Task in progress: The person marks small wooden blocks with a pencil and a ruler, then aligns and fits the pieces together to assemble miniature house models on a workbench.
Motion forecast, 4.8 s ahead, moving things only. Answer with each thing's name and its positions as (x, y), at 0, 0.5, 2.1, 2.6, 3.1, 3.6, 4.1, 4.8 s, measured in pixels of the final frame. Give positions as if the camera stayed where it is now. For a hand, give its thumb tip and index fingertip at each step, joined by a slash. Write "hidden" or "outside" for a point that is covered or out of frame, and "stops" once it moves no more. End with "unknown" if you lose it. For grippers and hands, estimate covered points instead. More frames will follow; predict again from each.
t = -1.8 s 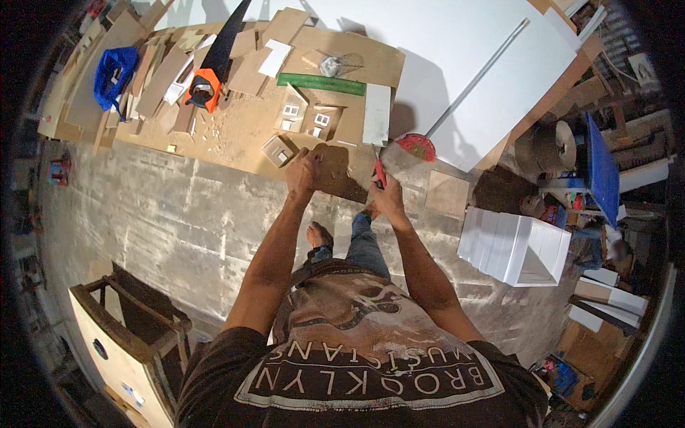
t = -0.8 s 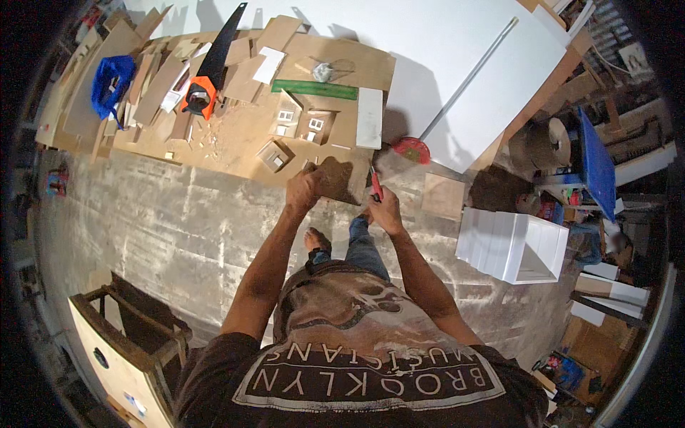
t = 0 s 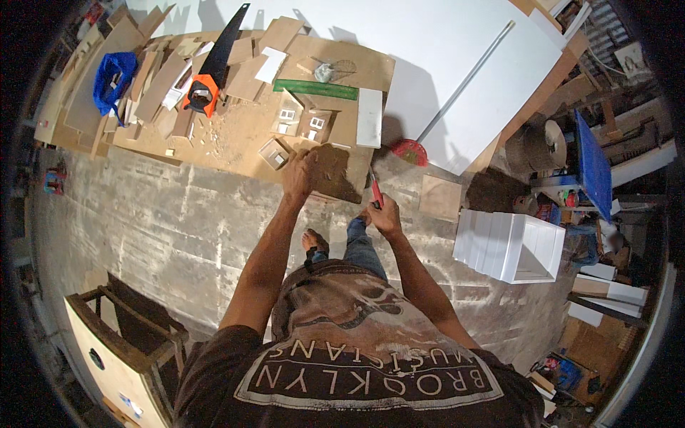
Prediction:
red utility knife: (376, 189) (378, 196) (373, 198) (362, 199) (332, 194) (329, 192) stops
thin brown wooden strip: (331, 197) (329, 198) (323, 196) (319, 197) stops
left hand: (313, 162)/(316, 154) (316, 184)/(317, 177) (314, 183)/(312, 180) (307, 185)/(300, 184) (310, 179)/(304, 185) stops
right hand: (370, 202)/(375, 201) (371, 209)/(376, 205) (370, 212)/(374, 209) (360, 206)/(361, 204) (335, 199)/(334, 194) (331, 199)/(332, 192) (328, 200)/(333, 201) (327, 203)/(331, 203)

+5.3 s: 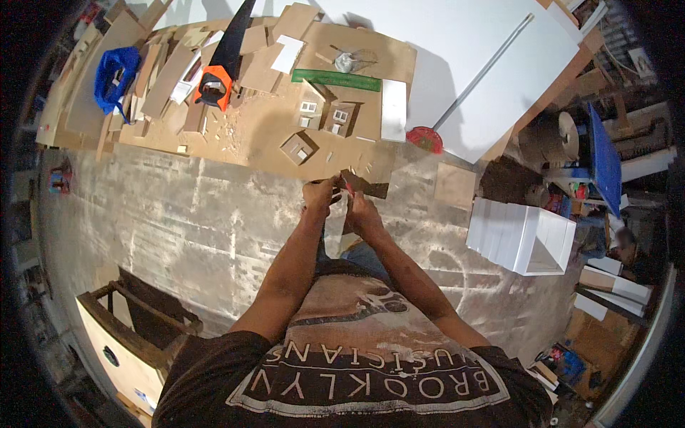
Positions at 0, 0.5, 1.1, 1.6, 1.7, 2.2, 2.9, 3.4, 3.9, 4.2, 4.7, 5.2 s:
red utility knife: (348, 186) (346, 187) (345, 198) (352, 185) (345, 184) (349, 184) (354, 202) (361, 196) (353, 180) (358, 165) (388, 192) (399, 204)
right hand: (347, 196)/(354, 198) (348, 195)/(353, 193) (346, 209)/(354, 205) (349, 196)/(349, 189) (347, 192)/(348, 189) (350, 192)/(352, 189) (356, 213)/(362, 211) (363, 209)/(365, 202) (351, 191)/(356, 190) (360, 177)/(365, 172) (388, 204)/(389, 203) (395, 213)/(400, 212)

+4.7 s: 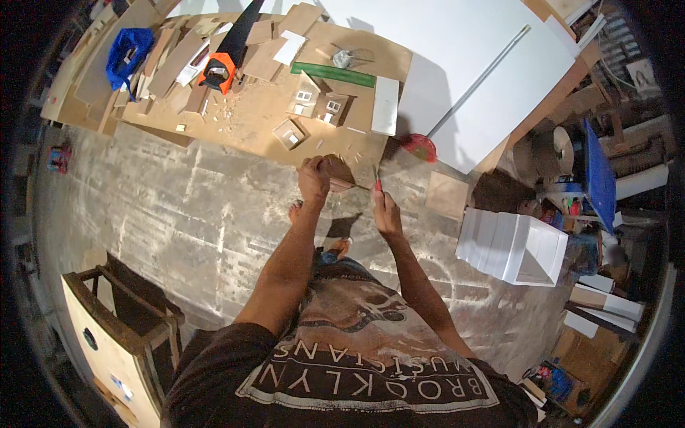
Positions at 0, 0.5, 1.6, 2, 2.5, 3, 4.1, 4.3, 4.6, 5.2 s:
red utility knife: (378, 185) (388, 197) (366, 146) (336, 139) (328, 149) (331, 153) (335, 155) stops
thin brown wooden strip: (335, 182) (335, 182) (343, 186) (331, 180) (324, 179) (324, 182) (324, 178) stops
left hand: (328, 163)/(322, 161) (328, 168)/(325, 163) (328, 170)/(327, 167) (348, 173)/(345, 173) (344, 164)/(341, 163) stops
right hand: (377, 196)/(378, 197) (383, 205)/(388, 206) (364, 160)/(371, 156) (338, 149)/(342, 145) (336, 157)/(337, 149) (339, 155)/(331, 150) (346, 160)/(344, 153) stops

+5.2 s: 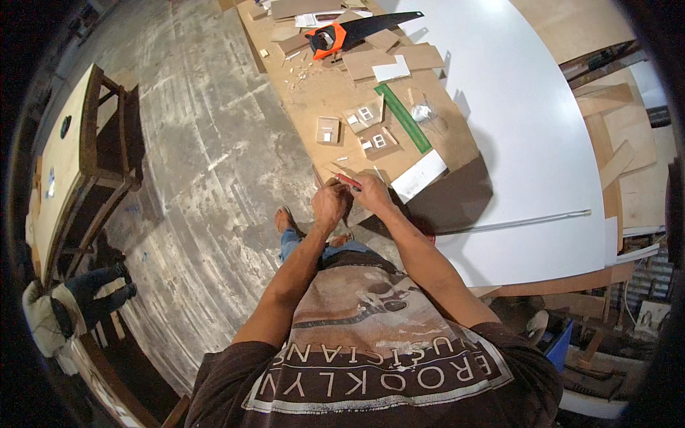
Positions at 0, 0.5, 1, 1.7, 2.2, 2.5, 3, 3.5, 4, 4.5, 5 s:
red utility knife: (348, 181) (348, 182) (346, 182) (343, 182) (343, 182) (376, 189) (352, 208) (350, 206) (350, 208) (350, 205) (354, 211)
thin brown wooden strip: (321, 183) (322, 186) (326, 193) (329, 199) (337, 210) (338, 213) (338, 211) (338, 212) (337, 213) (338, 212) (344, 215)
left hand: (345, 192)/(346, 188) (345, 198)/(343, 190) (347, 199)/(345, 188) (342, 186)/(325, 191) (344, 185)/(328, 194) (343, 186)/(328, 195) (344, 186)/(327, 193) (344, 186)/(327, 193) (343, 185)/(329, 194) stops
right hand: (352, 190)/(356, 184) (352, 188)/(356, 185) (354, 191)/(352, 184) (356, 188)/(352, 183) (354, 188)/(351, 182) (364, 196)/(370, 195) (349, 210)/(353, 218) (350, 212)/(352, 218) stops

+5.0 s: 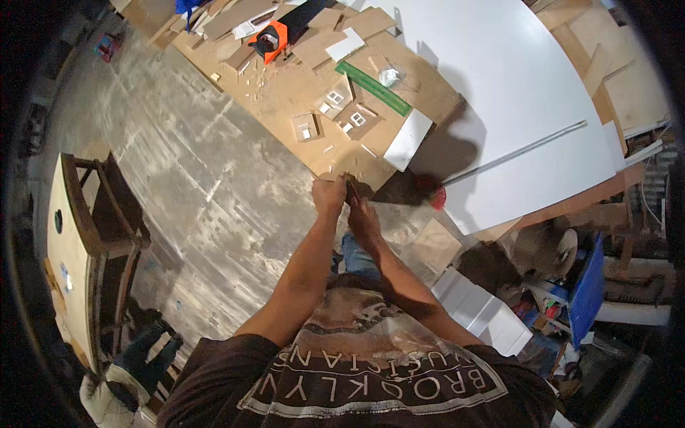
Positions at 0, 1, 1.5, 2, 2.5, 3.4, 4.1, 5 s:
red utility knife: (353, 193) (364, 180) (357, 177) (339, 168) (324, 167) (325, 165) (328, 152) (326, 159)
thin brown wooden strip: (345, 200) (336, 200) (339, 197) (333, 197) (324, 193) (327, 192) (333, 195) (339, 199)
left hand: (338, 176)/(327, 182) (337, 173)/(321, 183) (336, 172)/(318, 181) (333, 174)/(316, 182) (317, 180)/(318, 171) (321, 179)/(318, 175) (324, 183)/(321, 175) (332, 192)/(326, 170)
right hand: (348, 200)/(351, 199) (361, 187)/(368, 193) (349, 183)/(359, 183) (339, 174)/(345, 170) (329, 173)/(328, 165) (335, 169)/(330, 165) (330, 162)/(335, 158) (329, 165)/(330, 159)

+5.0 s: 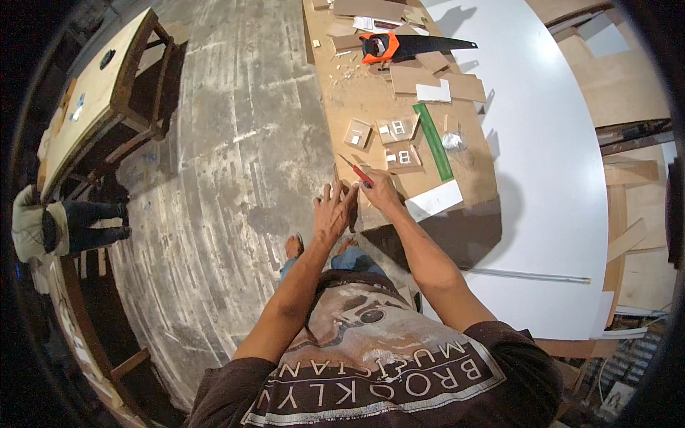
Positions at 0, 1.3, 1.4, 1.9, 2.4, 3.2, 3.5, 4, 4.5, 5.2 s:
left hand: (348, 205)/(356, 183) (350, 173)/(349, 165) (353, 171)/(353, 164) (359, 171)/(357, 166) (346, 180)/(343, 176) (351, 188)/(349, 185) (352, 186)/(351, 182) (352, 187)/(350, 184) (352, 189)/(350, 186) (349, 179)/(344, 179)

